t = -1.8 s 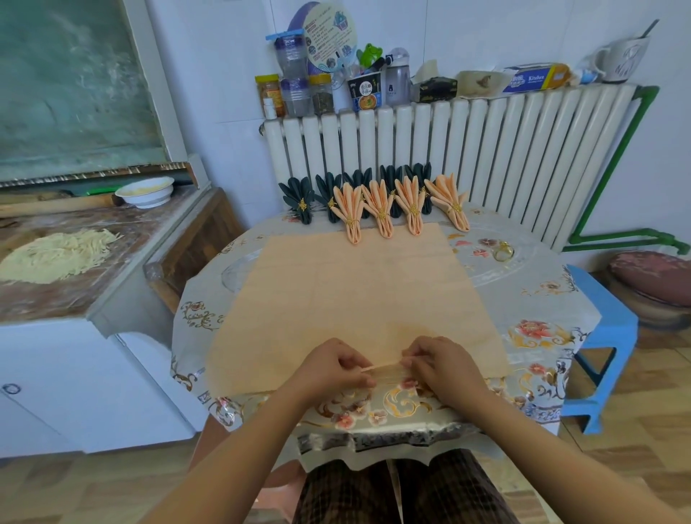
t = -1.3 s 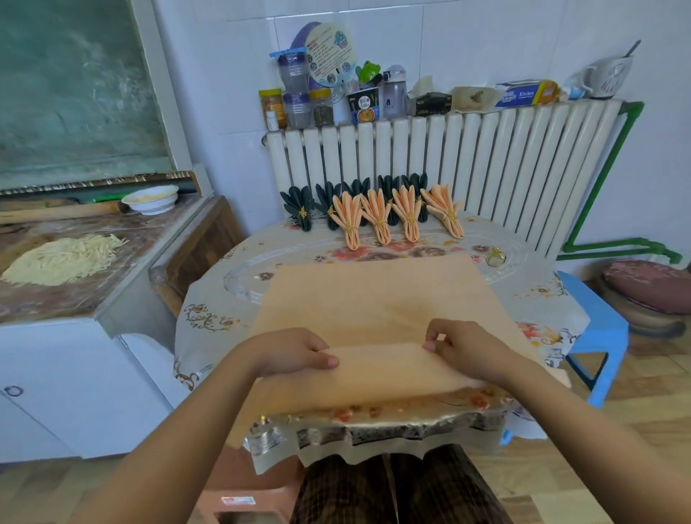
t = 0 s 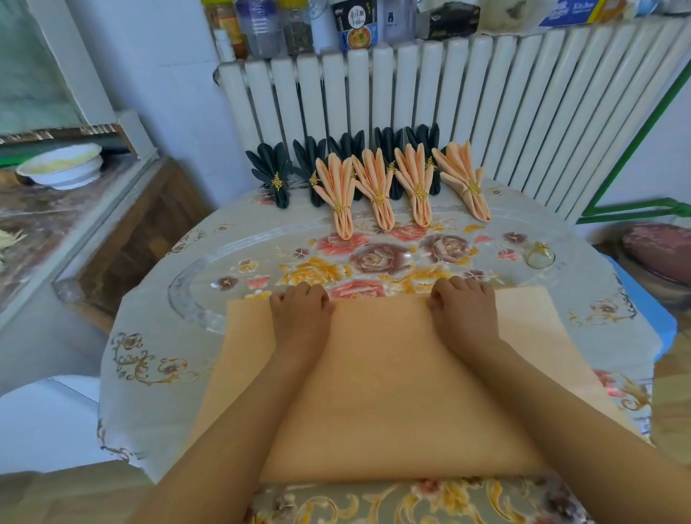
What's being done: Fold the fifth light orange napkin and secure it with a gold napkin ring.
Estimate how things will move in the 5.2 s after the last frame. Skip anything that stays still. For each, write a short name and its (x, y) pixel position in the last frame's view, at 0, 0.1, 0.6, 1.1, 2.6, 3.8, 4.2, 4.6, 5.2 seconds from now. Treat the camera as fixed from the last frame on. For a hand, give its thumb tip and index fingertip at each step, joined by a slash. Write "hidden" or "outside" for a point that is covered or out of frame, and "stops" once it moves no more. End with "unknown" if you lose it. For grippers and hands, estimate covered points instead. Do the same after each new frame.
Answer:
light orange cloth napkin: (394, 378) (392, 378) (396, 378) (397, 372) (390, 376) (427, 382) (430, 385) (429, 385) (439, 386)
left hand: (326, 298)/(324, 299) (325, 298)/(325, 299) (364, 313)/(366, 295) (388, 331)/(375, 296) (313, 386)/(298, 343) (276, 394)/(296, 370) (286, 432)/(297, 382) (295, 418)/(301, 381) (325, 431)/(324, 376)
right hand: (436, 298)/(439, 301) (433, 296)/(436, 299) (433, 294)/(437, 299) (436, 289)/(438, 295) (436, 365)/(430, 328) (369, 388)/(356, 387) (390, 397)/(375, 387) (386, 406)/(376, 383) (391, 415)/(378, 384)

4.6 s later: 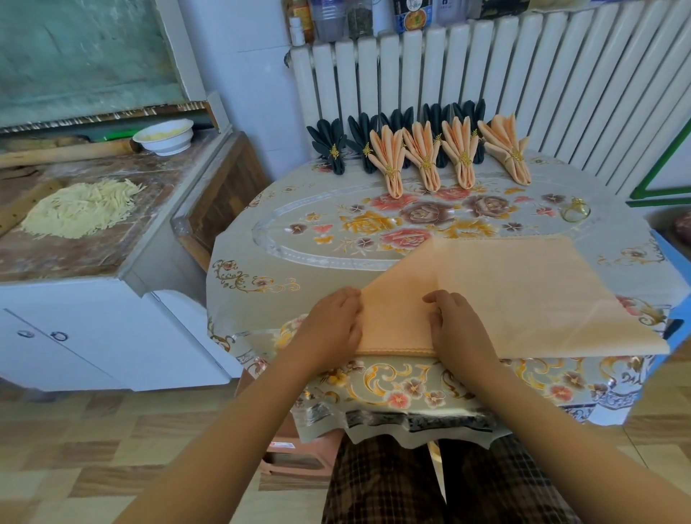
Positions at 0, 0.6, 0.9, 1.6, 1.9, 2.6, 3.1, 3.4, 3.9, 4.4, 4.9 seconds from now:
light orange cloth napkin: (470, 296) (478, 297) (473, 297) (477, 297) (472, 295) (459, 297) (459, 307) stops
left hand: (362, 314)/(364, 293) (384, 327)/(383, 290) (386, 325)/(384, 288) (384, 326)/(386, 291) (388, 326)/(385, 293) (427, 264)/(428, 240) (427, 263)/(430, 242) (427, 262)/(429, 240) (424, 262)/(427, 241) (432, 259)/(428, 236) (435, 261)/(429, 238)
right hand: (434, 310)/(426, 296) (437, 320)/(426, 299) (379, 280)/(367, 262) (420, 270)/(426, 240) (438, 328)/(436, 289) (440, 325)/(438, 290) (508, 248)/(500, 234) (518, 246)/(528, 236) (552, 236)/(547, 230) (509, 309)/(504, 299) (522, 322)/(518, 311)

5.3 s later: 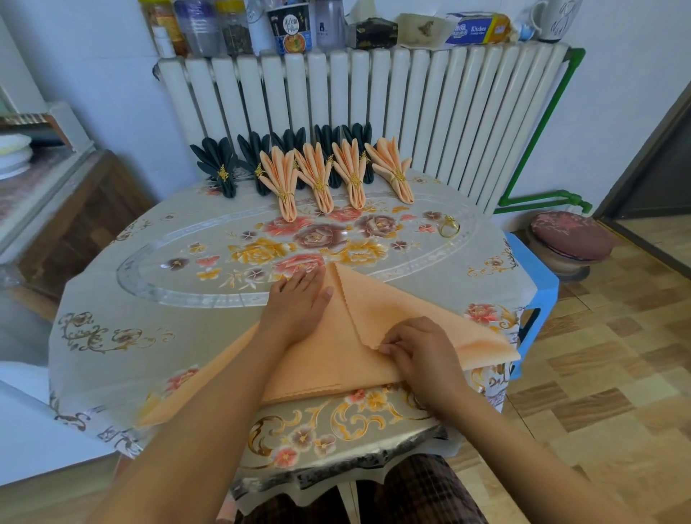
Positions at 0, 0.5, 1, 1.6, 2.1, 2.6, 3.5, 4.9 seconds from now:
light orange cloth napkin: (340, 335) (335, 339) (334, 339) (334, 337) (330, 336) (336, 331) (352, 324) (360, 332)
left hand: (327, 287)/(322, 263) (343, 300)/(321, 257) (338, 300)/(332, 270) (322, 324)/(332, 302) (267, 395)/(283, 370) (214, 316)/(227, 322) (318, 266)/(316, 258) (339, 302)/(335, 274)
right hand: (382, 347)/(385, 349) (352, 372)/(359, 372) (338, 380)/(327, 365) (331, 391)/(330, 385) (335, 375)/(345, 375) (328, 374)/(343, 374) (327, 382)/(330, 370) (433, 323)/(431, 295)

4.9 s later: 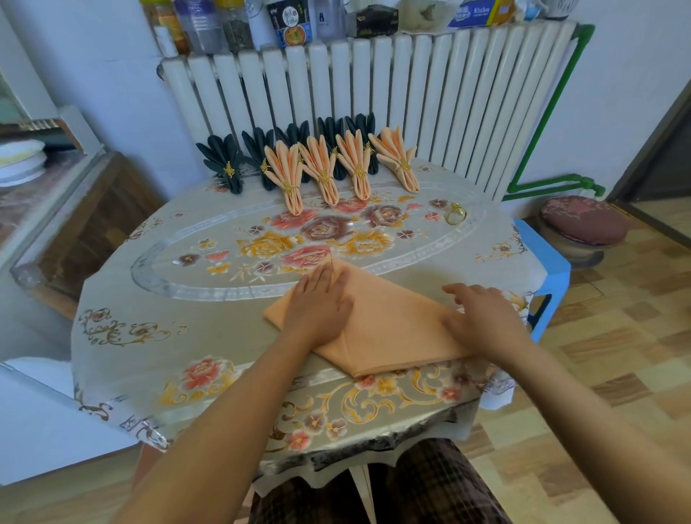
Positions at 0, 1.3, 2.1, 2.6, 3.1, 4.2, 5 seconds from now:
light orange cloth napkin: (369, 321) (356, 306) (348, 315) (346, 314) (348, 313) (349, 310) (360, 311)
left hand: (348, 292)/(343, 264) (349, 287)/(350, 264) (352, 284)/(346, 259) (351, 286)/(347, 263) (352, 292)/(345, 262) (344, 295)/(333, 271) (327, 296)/(334, 274)
right hand: (442, 309)/(439, 282) (377, 259)/(387, 266) (362, 261)/(365, 272) (361, 260)/(367, 266) (364, 262)/(372, 259) (363, 361)/(372, 365) (406, 330)/(394, 310)

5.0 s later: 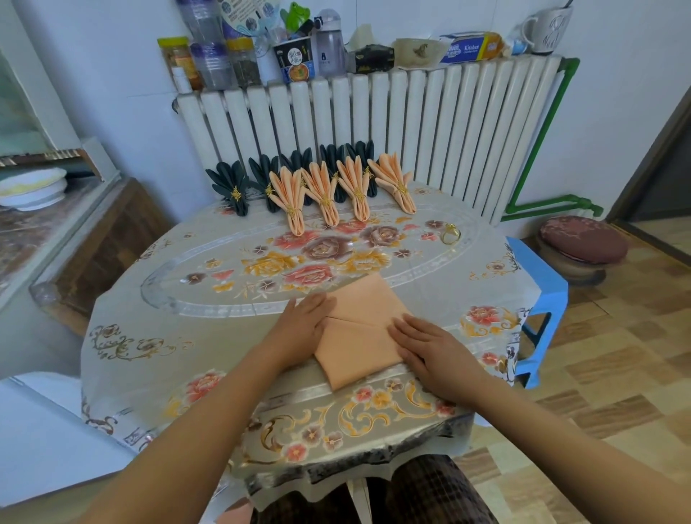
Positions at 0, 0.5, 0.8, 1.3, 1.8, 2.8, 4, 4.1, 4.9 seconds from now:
light orange cloth napkin: (356, 327) (354, 318) (354, 318) (361, 313) (363, 313) (365, 326) (358, 326) (358, 325) (350, 332)
left hand: (324, 313)/(332, 292) (363, 366)/(378, 337) (353, 352)/(361, 338) (346, 311)/(338, 314) (345, 316)/(338, 301) (389, 297)/(408, 293) (356, 322)/(365, 315) (356, 321)/(364, 311) (357, 331)/(354, 322)
right hand: (399, 344)/(389, 326) (396, 355)/(385, 324) (399, 350)/(399, 333) (409, 335)/(408, 334) (412, 335)/(402, 333) (394, 326)/(401, 325) (405, 331)/(397, 326) (406, 336)/(396, 335) (391, 329)/(392, 325)

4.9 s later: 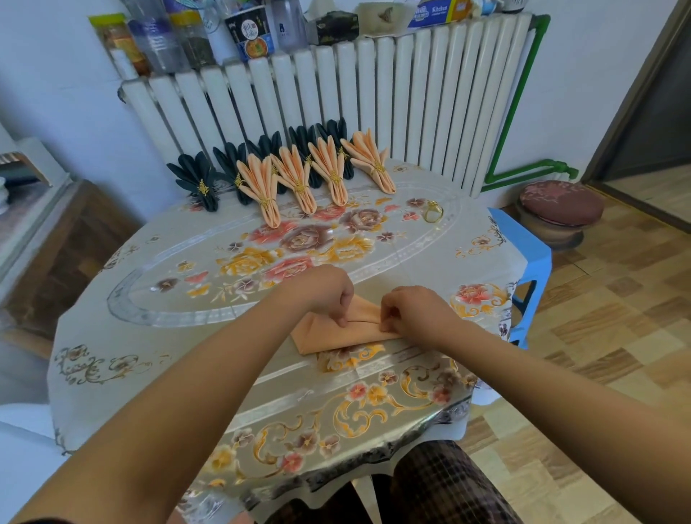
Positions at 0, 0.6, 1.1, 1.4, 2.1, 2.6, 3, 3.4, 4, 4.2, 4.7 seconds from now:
light orange cloth napkin: (339, 326) (337, 326) (324, 323) (326, 316) (297, 336) (296, 338) (312, 338) (315, 337) (320, 332) (319, 327) (318, 309)
left hand: (346, 323)/(342, 315) (350, 323)/(354, 303) (329, 308)/(325, 301) (309, 303)/(310, 308) (300, 333)/(263, 328) (293, 330)/(287, 289) (312, 346)/(322, 312) (312, 352)/(321, 312) (315, 338)/(326, 311) (311, 330)/(312, 332) (307, 303)/(311, 310)
right hand: (381, 318)/(382, 313) (376, 322)/(386, 312) (369, 307)/(371, 304) (352, 315)/(348, 308) (350, 316)/(346, 318) (343, 320)/(344, 319) (344, 321)/(344, 316) (371, 314)/(369, 317) (354, 344)/(346, 331) (352, 338)/(345, 326) (342, 313)/(337, 298)

